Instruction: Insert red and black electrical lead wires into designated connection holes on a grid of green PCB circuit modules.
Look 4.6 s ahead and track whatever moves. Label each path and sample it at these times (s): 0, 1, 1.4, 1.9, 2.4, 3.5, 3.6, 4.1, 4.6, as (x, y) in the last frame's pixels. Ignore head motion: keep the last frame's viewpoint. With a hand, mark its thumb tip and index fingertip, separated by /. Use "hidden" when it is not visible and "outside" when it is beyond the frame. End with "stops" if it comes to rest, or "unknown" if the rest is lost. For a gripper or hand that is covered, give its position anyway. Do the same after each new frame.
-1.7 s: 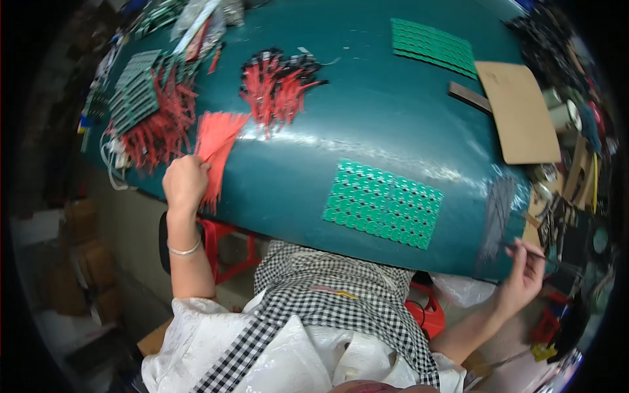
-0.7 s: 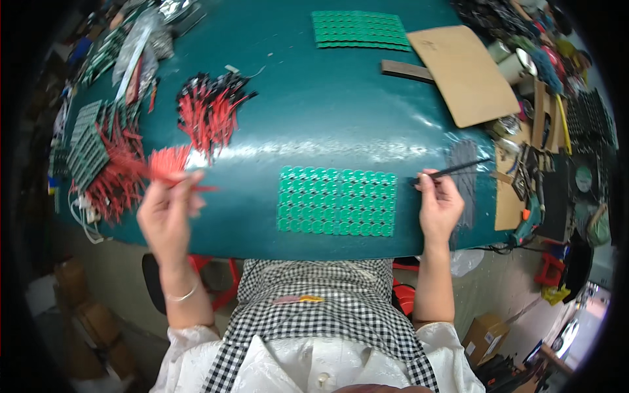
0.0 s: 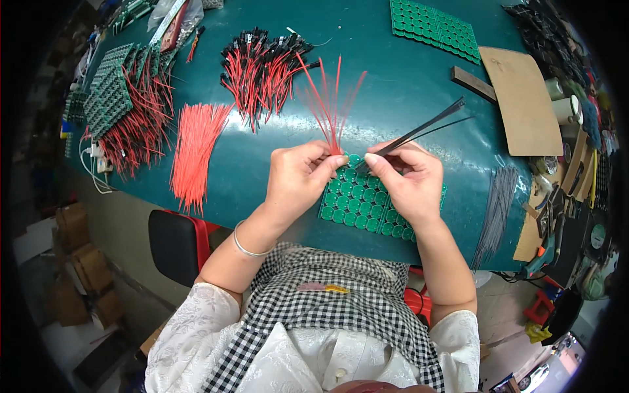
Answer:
bunch of red wires: (330, 113) (331, 119) (333, 121) (346, 110) (350, 116) (356, 122) (357, 118) (321, 105) (326, 104)
bunch of black wires: (413, 133) (405, 133) (406, 132) (384, 122) (417, 139) (425, 141) (423, 142) (416, 144) (395, 127)
left hand: (338, 156)/(338, 154) (335, 158)/(335, 151) (337, 160)/(334, 155) (341, 160)/(340, 151) (354, 160)/(352, 156) (353, 164)/(353, 156) (352, 162)/(353, 154) (348, 156)/(347, 151) (348, 156)/(348, 155)

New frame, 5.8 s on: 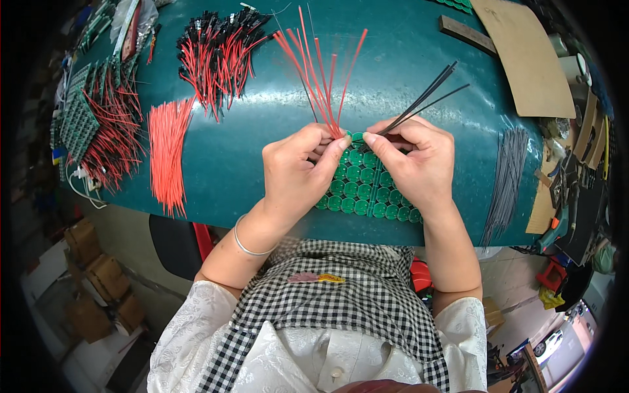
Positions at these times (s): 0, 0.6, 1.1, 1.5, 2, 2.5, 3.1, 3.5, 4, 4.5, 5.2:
bunch of red wires: (319, 90) (323, 88) (334, 96) (353, 86) (346, 88) (336, 92) (336, 93) (345, 98) (351, 90) (345, 95) (354, 104)
bunch of black wires: (413, 108) (415, 106) (440, 115) (431, 119) (428, 119) (427, 119) (420, 117) (397, 104) (437, 122) (428, 118) (477, 139)
left hand: (344, 139)/(338, 138) (346, 138)/(340, 137) (346, 141)/(344, 134) (345, 141)/(343, 126) (354, 143)/(351, 135) (358, 141)/(351, 139) (358, 141)/(350, 140) (357, 143)/(352, 138) (376, 148)/(372, 145) (373, 142)/(365, 141) (370, 144)/(369, 137)
right hand: (371, 136)/(377, 132) (381, 137)/(381, 119) (389, 139)/(390, 132) (386, 141)/(389, 135) (383, 140)/(386, 137) (382, 140)/(385, 137) (380, 139)/(382, 137) (376, 140)/(379, 120) (399, 142)/(401, 138) (390, 143)/(394, 138) (424, 151)/(426, 143)

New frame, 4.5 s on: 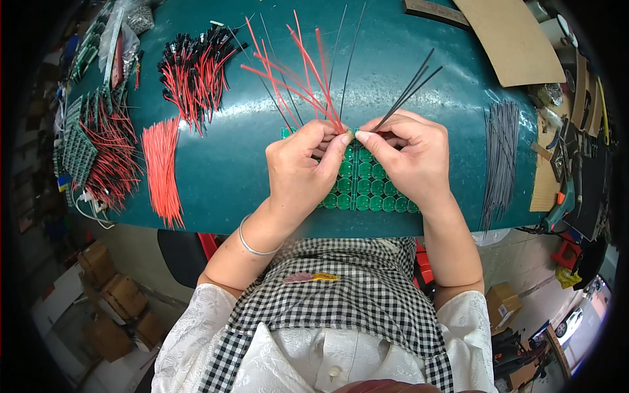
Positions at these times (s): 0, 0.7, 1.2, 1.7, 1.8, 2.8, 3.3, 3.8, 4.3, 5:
bunch of red wires: (313, 93) (323, 101) (317, 86) (333, 89) (334, 93) (336, 101) (349, 94) (340, 92) (347, 88) (339, 101)
bunch of black wires: (399, 102) (455, 116) (441, 115) (434, 114) (422, 112) (451, 104) (441, 114) (438, 98) (406, 104) hidden
left hand: (347, 135)/(339, 135) (346, 137)/(343, 131) (354, 139)/(350, 132) (364, 135)/(361, 133) (365, 135)/(361, 132) (365, 138)/(363, 136) (361, 139)/(362, 131) (374, 140)/(372, 134) (378, 136)/(376, 132) (382, 138)/(379, 137)
right hand: (364, 134)/(368, 128) (399, 137)/(401, 129) (390, 134)/(392, 128) (389, 133)/(394, 131) (384, 135)/(388, 127) (404, 134)/(406, 119) (404, 131)/(406, 124) (400, 129)/(407, 129) (398, 129)/(399, 120) (506, 180)/(517, 168)

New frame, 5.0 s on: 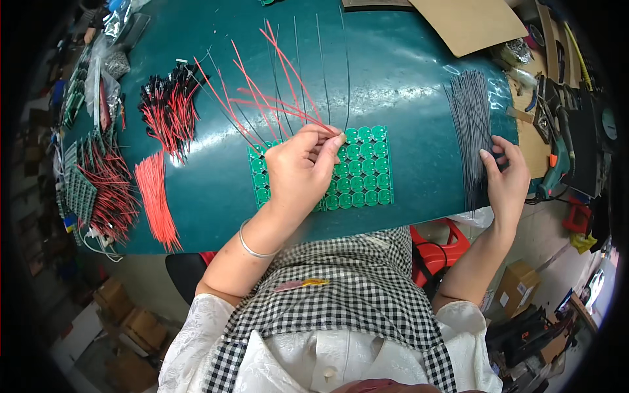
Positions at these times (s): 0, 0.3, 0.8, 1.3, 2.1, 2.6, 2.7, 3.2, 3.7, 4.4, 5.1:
bunch of red wires: (292, 111) (292, 110) (309, 85) (245, 112) (312, 115) (303, 102) (304, 101) (304, 103) (331, 91) hidden hidden
bunch of black wires: hidden hidden hidden (532, 160) (410, 93) (406, 96) (407, 96) (396, 95) (392, 87) (434, 93) (440, 97)
left hand: (339, 137)/(337, 137) (339, 136)/(337, 137) (334, 135)/(333, 119) (320, 140)/(317, 134) (354, 137)/(351, 133) (351, 136)/(347, 133) (351, 136)/(346, 133) (351, 137)/(348, 134) (354, 134)/(353, 126) (159, 201)/(150, 207) (151, 210)/(149, 208)
right hand: (487, 153)/(496, 139) (489, 149)/(496, 142) (489, 142)/(494, 134) (522, 157)/(521, 155) (374, 127)/(374, 123) (370, 128)/(372, 123) (370, 128)/(372, 124) (369, 133)/(367, 117) (374, 127)/(372, 104) (397, 122)/(395, 121) (414, 123)/(413, 124)

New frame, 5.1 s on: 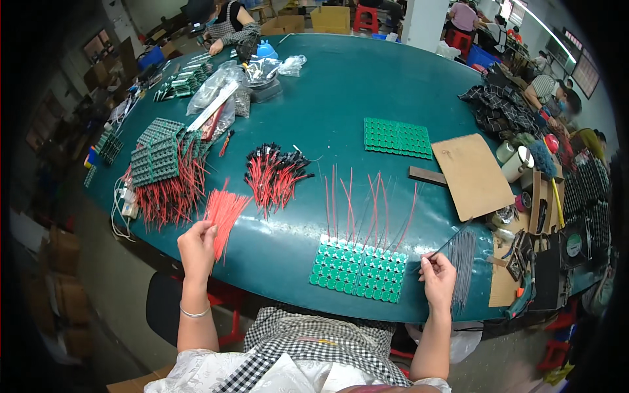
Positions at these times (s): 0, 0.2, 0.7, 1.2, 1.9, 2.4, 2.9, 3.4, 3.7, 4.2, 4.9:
bunch of black wires: (444, 245) (444, 242) (442, 244) (440, 247) (430, 242) (443, 237) (447, 234) (438, 236) (430, 235) (424, 249) (445, 255)
bunch of red wires: (215, 208) (242, 219) (339, 204) (396, 216) (394, 225) (391, 229) (391, 231) (394, 217) (391, 217) (394, 202) (401, 231)
left hand: (215, 228)/(214, 226) (255, 235)/(259, 230) (354, 254)/(356, 256) (398, 253)/(395, 252) (398, 255)/(394, 253) (397, 256)/(393, 255) (396, 256)/(392, 255) (388, 254)/(394, 241) (383, 251)/(393, 231) (389, 245)/(390, 241) (402, 258)/(400, 256)
right hand: (423, 258)/(423, 259) (419, 256)/(418, 258) (413, 257)/(413, 257) (409, 257)/(410, 254) (406, 257)/(408, 248) (418, 257)/(421, 246) (420, 257)/(421, 250) (417, 254)/(419, 251) (414, 254)/(415, 252) (415, 258)/(416, 254) (417, 259)/(418, 254)

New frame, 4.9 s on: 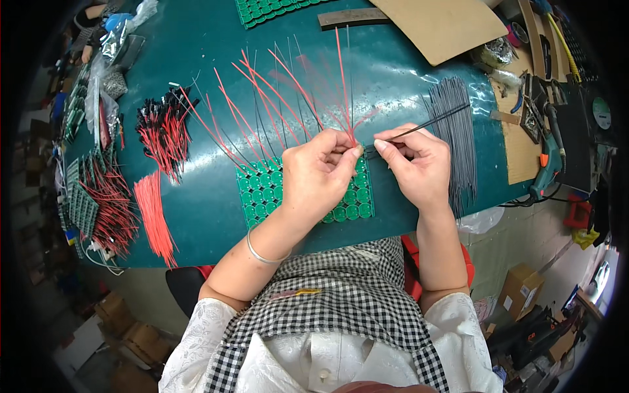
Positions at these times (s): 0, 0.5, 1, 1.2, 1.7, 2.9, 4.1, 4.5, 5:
bunch of black wires: (423, 126) (399, 125) (393, 104) (392, 105) hidden hidden hidden hidden hidden
bunch of red wires: (336, 110) (319, 110) (327, 111) (329, 113) (283, 82) hidden hidden hidden hidden
red and black lead with connector: hidden hidden hidden hidden hidden hidden (290, 223) (307, 168) (286, 173)
left hand: (355, 149)/(351, 147) (357, 148)/(351, 146) (359, 147)/(353, 143) (359, 149)/(354, 140) (320, 145)/(308, 110) (193, 124)/(183, 131) (266, 253)/(273, 254) (199, 141)/(181, 135) (180, 160)/(176, 167)
right hand: (379, 143)/(379, 135) (374, 145)/(372, 130) (377, 145)/(374, 114) (377, 146)/(374, 114) (444, 157)/(453, 131) (333, 220)/(315, 211) (276, 246)/(270, 240) (288, 181)/(291, 179) (264, 179)/(264, 177)

